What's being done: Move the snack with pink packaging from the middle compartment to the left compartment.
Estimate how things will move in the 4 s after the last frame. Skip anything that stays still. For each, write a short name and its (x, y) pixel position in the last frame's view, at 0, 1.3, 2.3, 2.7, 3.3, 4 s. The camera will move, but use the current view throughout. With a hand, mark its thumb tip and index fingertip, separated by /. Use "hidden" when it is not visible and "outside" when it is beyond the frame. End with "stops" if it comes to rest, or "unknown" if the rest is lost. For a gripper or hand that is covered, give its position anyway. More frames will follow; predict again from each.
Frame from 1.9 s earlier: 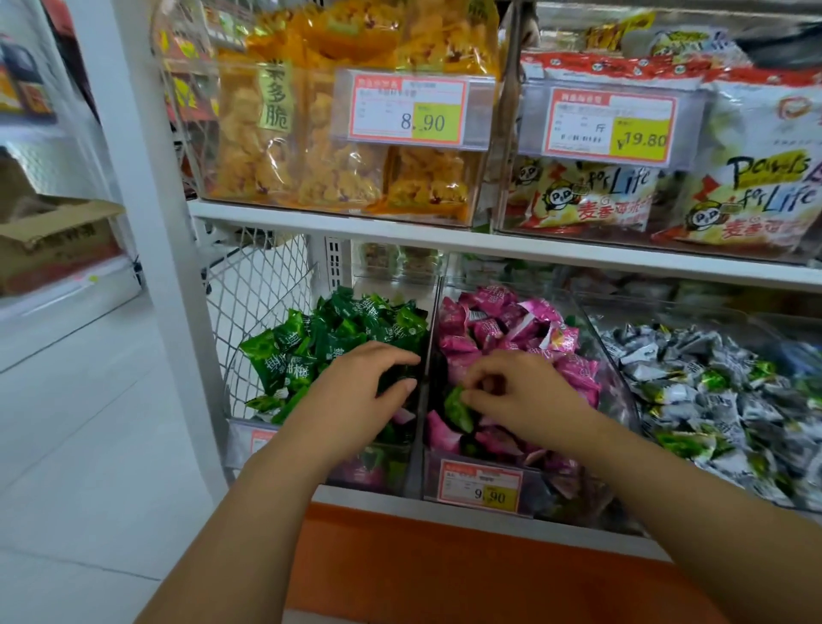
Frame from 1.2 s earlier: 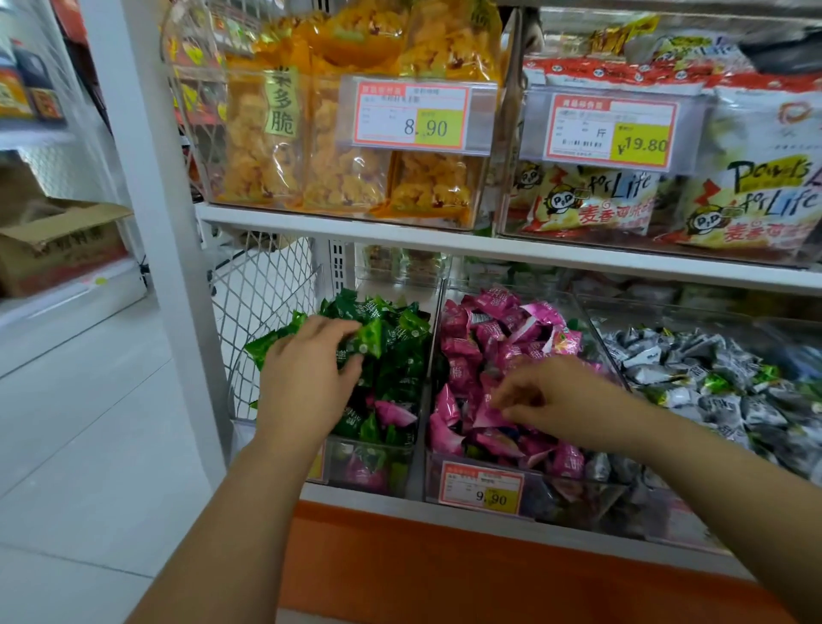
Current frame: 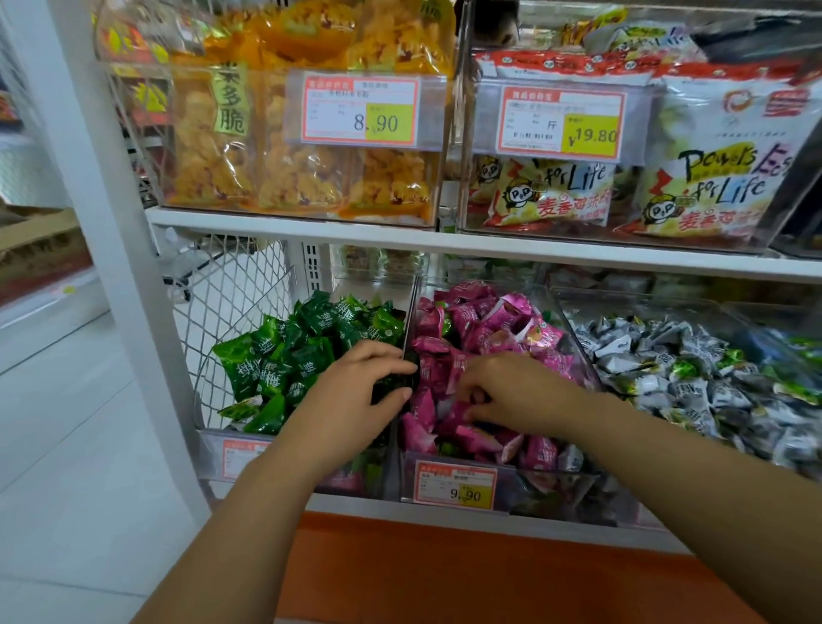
blue snack packet with green edge: hidden hidden hidden (440, 418) (470, 364) (416, 359)
left hand: (414, 384)/(424, 359) (418, 374)/(429, 340) (383, 365)/(388, 342) (406, 379)/(419, 362) (470, 361)/(474, 309) (416, 357)/(415, 310)
right hand: (459, 408)/(457, 396) (529, 398)/(522, 390) (465, 419)/(447, 410) (460, 395)/(460, 397) (502, 355)/(498, 355) (496, 418)/(484, 415)

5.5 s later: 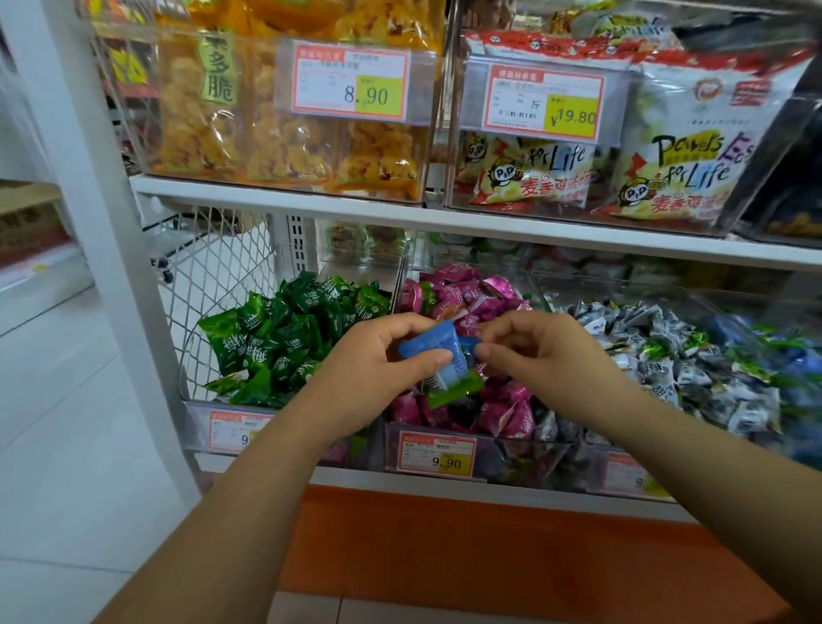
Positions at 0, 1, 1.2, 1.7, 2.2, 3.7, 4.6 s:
blue snack packet with green edge: (441, 362) (425, 357) (427, 361) (423, 363) (423, 359) (462, 367) (475, 358)
blue snack packet with green edge: (470, 350) (450, 345) (452, 348) (448, 348) (448, 347) (480, 356) (491, 347)
blue snack packet with green edge: hidden hidden hidden hidden hidden (505, 448) (518, 389)
left hand: (452, 350)/(461, 338) (437, 345)/(447, 337) (441, 350)/(449, 339) (436, 354)/(446, 343) (437, 351)/(448, 341) (474, 360)/(487, 350) (484, 353)/(497, 340)
right hand: (472, 346)/(475, 354) (493, 406)/(477, 400) (489, 462)/(466, 407) (489, 482)/(456, 420) (497, 460)/(471, 424) (507, 450)/(497, 436) (527, 360)/(528, 368)

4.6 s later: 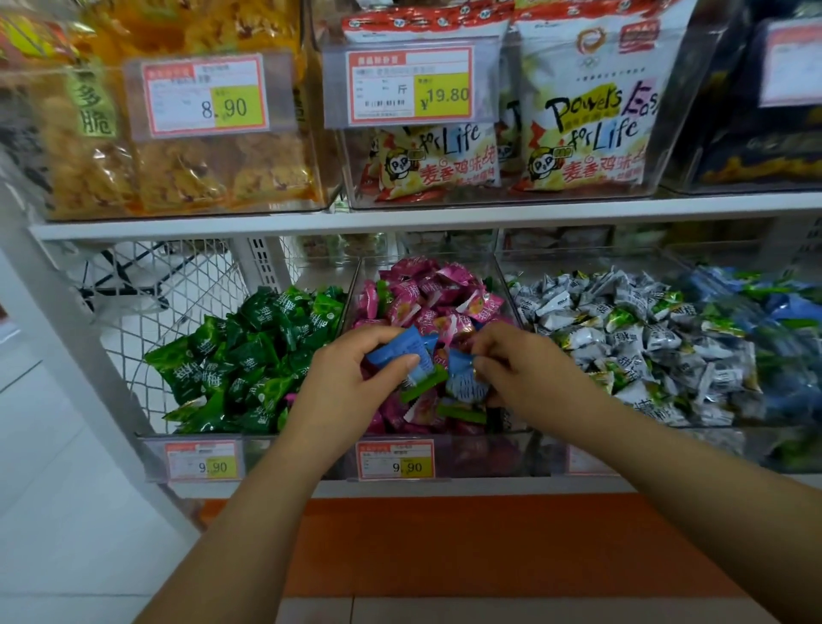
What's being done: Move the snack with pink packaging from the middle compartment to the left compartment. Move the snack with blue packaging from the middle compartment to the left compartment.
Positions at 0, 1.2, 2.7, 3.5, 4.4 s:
left hand: (418, 352)/(426, 338) outside (510, 411)/(516, 390) (509, 383)/(514, 367) (499, 410)/(504, 367)
right hand: (471, 351)/(472, 360) outside (550, 382)/(519, 366) (598, 357)/(576, 329) (547, 381)/(510, 354)

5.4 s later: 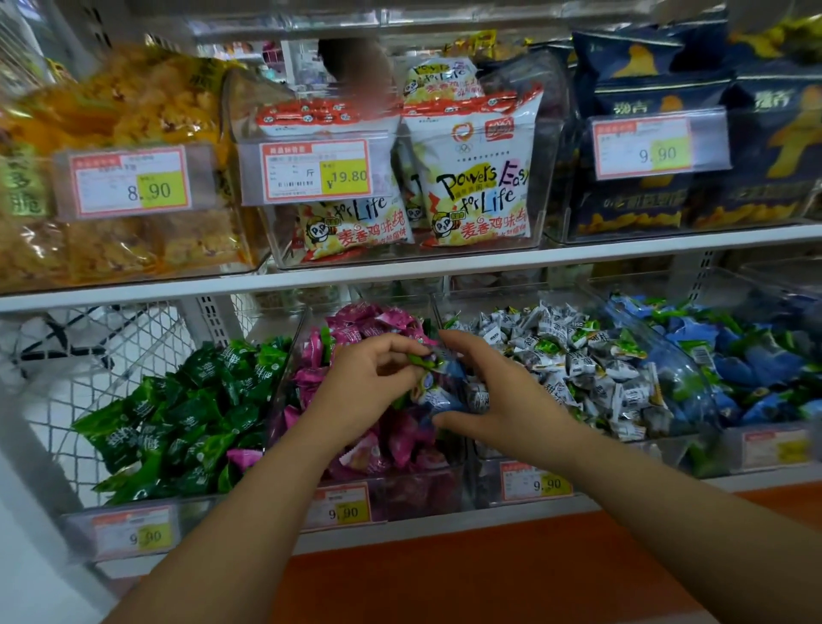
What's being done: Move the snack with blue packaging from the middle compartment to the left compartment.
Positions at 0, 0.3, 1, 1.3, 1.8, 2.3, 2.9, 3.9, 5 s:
blue snack packet with green edge: (437, 390) (503, 368) (718, 332) hidden hidden hidden hidden hidden hidden
left hand: (425, 365)/(433, 350) (485, 347)/(497, 332) (594, 376)/(607, 360) (472, 370)/(484, 356) (446, 429)/(445, 408) (391, 442)/(397, 440) (435, 410)/(436, 384) (252, 408)/(265, 385) (396, 441)/(413, 443)
right hand: (427, 416)/(433, 325) (493, 388)/(494, 336) (723, 371)/(717, 337) (556, 372)/(541, 351) (452, 396)/(429, 387) (454, 397)/(431, 386) (454, 399)/(432, 382) (453, 395)/(436, 388) (484, 402)/(449, 379)

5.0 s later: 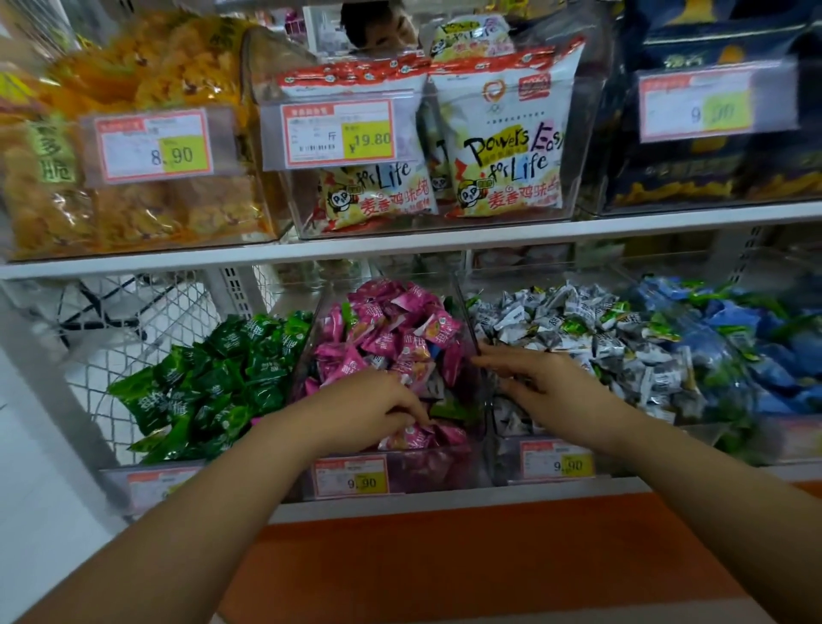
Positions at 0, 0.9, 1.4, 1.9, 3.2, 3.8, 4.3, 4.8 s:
blue snack packet with green edge: hidden (420, 355) (420, 355) (420, 355) (292, 317) (266, 324) (269, 321) (311, 324)
silver-white snack packet: hidden hidden hidden hidden hidden hidden (393, 358) (474, 292)
left hand: (415, 416)/(431, 418) (404, 374)/(403, 378) (442, 373)/(452, 357) (406, 383)/(425, 377) (303, 320)/(303, 309) (280, 325)/(276, 321) (280, 323)/(277, 319) (318, 329)/(318, 312)
right hand: (506, 380)/(470, 357) (506, 378)/(469, 354) (504, 377)/(467, 353) (490, 365)/(462, 352) (375, 346)/(368, 335) (414, 375)/(442, 382) (381, 366)/(378, 354) (480, 290)/(477, 293)

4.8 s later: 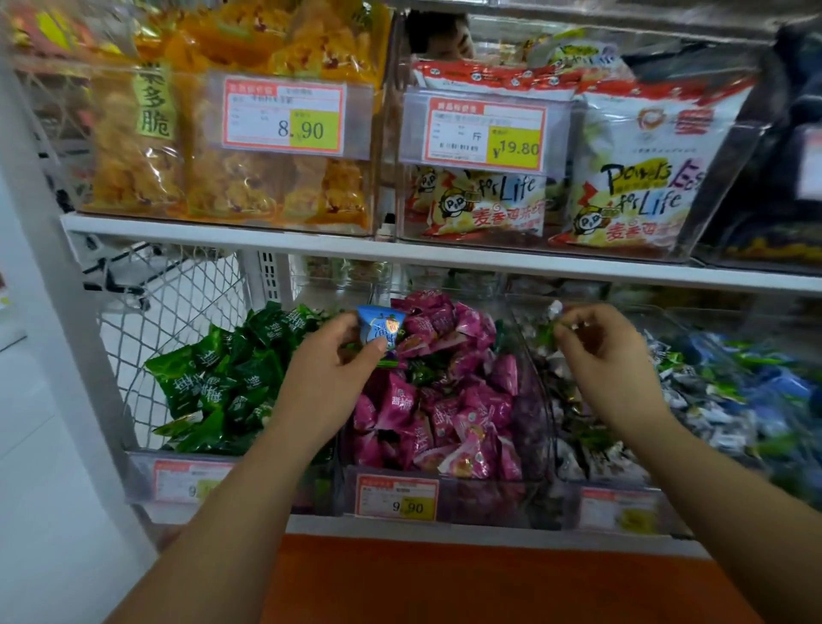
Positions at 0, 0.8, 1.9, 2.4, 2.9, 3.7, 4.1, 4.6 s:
blue snack packet with green edge: (379, 329) (371, 331) (377, 334) (399, 340) (436, 351) outside hidden hidden
silver-white snack packet: hidden (491, 371) (492, 367) (584, 327) hidden hidden hidden hidden
left hand: (386, 336)/(387, 317) (376, 338)/(378, 318) (381, 342)/(387, 323) (405, 346)/(407, 325) (438, 365)/(430, 326) (632, 379)/(636, 370) (571, 354)/(584, 347) (484, 383)/(497, 368)
right hand: (557, 320)/(557, 324) (513, 391)/(499, 397) (492, 382)/(479, 357) (570, 324)/(573, 309) (464, 361)/(453, 321) outside (724, 375)/(691, 356) (539, 416)/(513, 392)

